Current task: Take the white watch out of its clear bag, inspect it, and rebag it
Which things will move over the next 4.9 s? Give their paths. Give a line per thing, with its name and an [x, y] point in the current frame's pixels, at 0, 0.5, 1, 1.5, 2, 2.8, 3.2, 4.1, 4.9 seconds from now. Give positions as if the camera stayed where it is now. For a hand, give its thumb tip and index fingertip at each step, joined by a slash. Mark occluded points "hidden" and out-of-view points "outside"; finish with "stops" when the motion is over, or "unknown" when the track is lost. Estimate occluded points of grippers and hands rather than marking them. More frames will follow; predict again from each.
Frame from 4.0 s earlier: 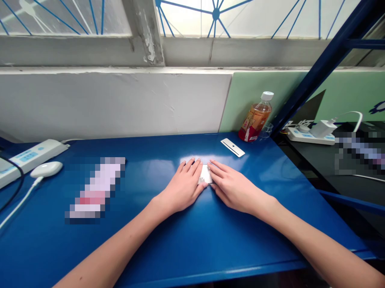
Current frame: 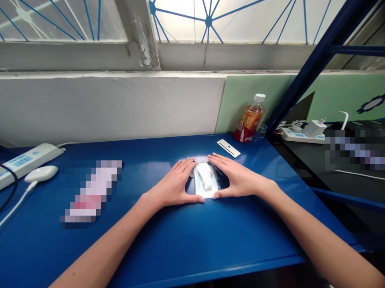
left hand: [205, 204]/[200, 163] [205, 203]/[200, 163] [205, 202]/[199, 162] [206, 202]/[201, 163] [205, 203]/[200, 162] [205, 199]/[198, 162] [200, 193]/[197, 161] [199, 192]/[196, 167] [196, 192]/[193, 165]
right hand: [215, 200]/[208, 159] [215, 199]/[208, 161] [216, 199]/[207, 160] [216, 199]/[208, 160] [215, 199]/[208, 160] [218, 191]/[211, 156] [217, 188]/[209, 159] [220, 186]/[210, 162] [220, 190]/[209, 164]

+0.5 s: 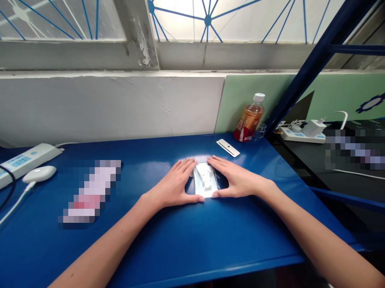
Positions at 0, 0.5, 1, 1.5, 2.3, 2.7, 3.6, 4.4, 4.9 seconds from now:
left hand: [205, 203]/[200, 163] [204, 202]/[199, 162] [205, 202]/[201, 163] [205, 203]/[199, 162] [204, 199]/[197, 162] [199, 193]/[196, 161] [198, 192]/[195, 167] [195, 192]/[192, 165] [194, 194]/[190, 166]
right hand: [214, 199]/[207, 161] [215, 199]/[207, 160] [215, 199]/[207, 160] [215, 199]/[207, 160] [217, 191]/[211, 155] [216, 188]/[208, 159] [219, 186]/[210, 162] [219, 190]/[208, 163] [220, 192]/[210, 161]

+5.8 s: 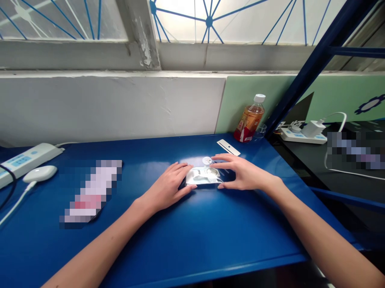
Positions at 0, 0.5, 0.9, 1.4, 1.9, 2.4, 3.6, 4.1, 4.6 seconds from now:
left hand: [194, 186]/[196, 168] [188, 172]/[193, 174] [198, 192]/[198, 167] [197, 191]/[196, 167] [195, 191]/[191, 167] [193, 197]/[188, 165] [197, 194]/[195, 171] stops
right hand: [220, 188]/[209, 168] [217, 170]/[212, 165] [214, 170]/[212, 170] [214, 191]/[206, 168] [214, 193]/[206, 165] [216, 194]/[208, 164] [207, 190]/[205, 167] [210, 178]/[204, 172] [213, 177]/[202, 172]

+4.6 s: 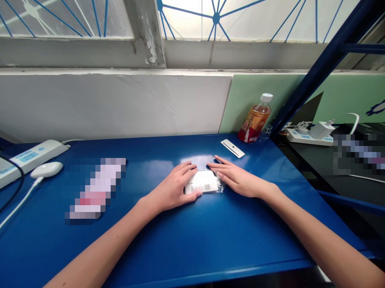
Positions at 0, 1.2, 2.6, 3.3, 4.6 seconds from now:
white wristwatch: hidden hidden [241, 156] [205, 140] [205, 158]
clear plastic bag with white label: [204, 182] [202, 180] [198, 179] [201, 181] [186, 170]
left hand: [200, 194]/[200, 172] [200, 192]/[198, 172] [196, 190]/[196, 169] [196, 175]/[200, 166] [212, 165]/[223, 177]
right hand: [217, 177]/[206, 172] [217, 182]/[210, 177] [232, 157]/[237, 158] [206, 126]/[193, 127] [201, 135]/[182, 142]

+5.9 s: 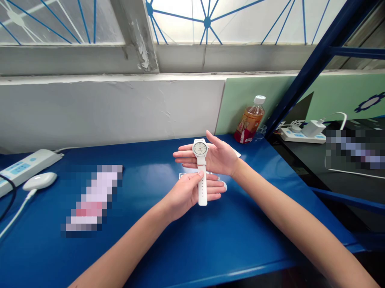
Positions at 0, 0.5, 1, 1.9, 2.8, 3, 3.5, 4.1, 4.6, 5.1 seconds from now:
right hand: [204, 132]/[181, 150] [206, 130]/[181, 151] [204, 137]/[180, 150] [206, 132]/[181, 151] [202, 140]/[180, 151] [201, 141]/[180, 151] [195, 138]/[196, 149] [195, 149]/[182, 146] [193, 151]/[181, 147] [201, 136]/[179, 149]

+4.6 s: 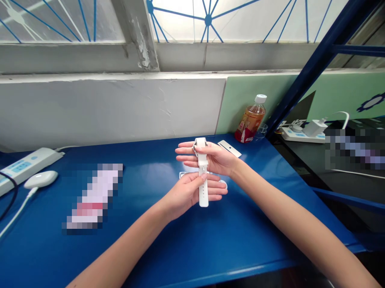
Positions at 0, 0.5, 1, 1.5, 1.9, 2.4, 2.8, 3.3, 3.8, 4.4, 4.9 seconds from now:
white wristwatch: [203, 166] [201, 166] [201, 167] [201, 167] [203, 168] [206, 164] [209, 146] [196, 163] [202, 161] [204, 164] [203, 164]
left hand: [212, 174]/[221, 179] [208, 172]/[220, 180] [209, 174]/[222, 181] [209, 176]/[221, 180] [210, 182]/[222, 182] [204, 175]/[221, 180] [189, 158]/[214, 168] [212, 175]/[218, 177] [208, 167]/[218, 174] [211, 170]/[220, 178] [211, 168]/[220, 179]
right hand: [194, 150]/[181, 146] [201, 135]/[180, 148] [202, 135]/[180, 149] [201, 135]/[180, 150] [201, 136]/[181, 150] [204, 136]/[189, 140] [215, 116]/[212, 125] [187, 150]/[191, 157] [197, 153]/[184, 145] [211, 123]/[182, 143] [212, 122]/[181, 144]

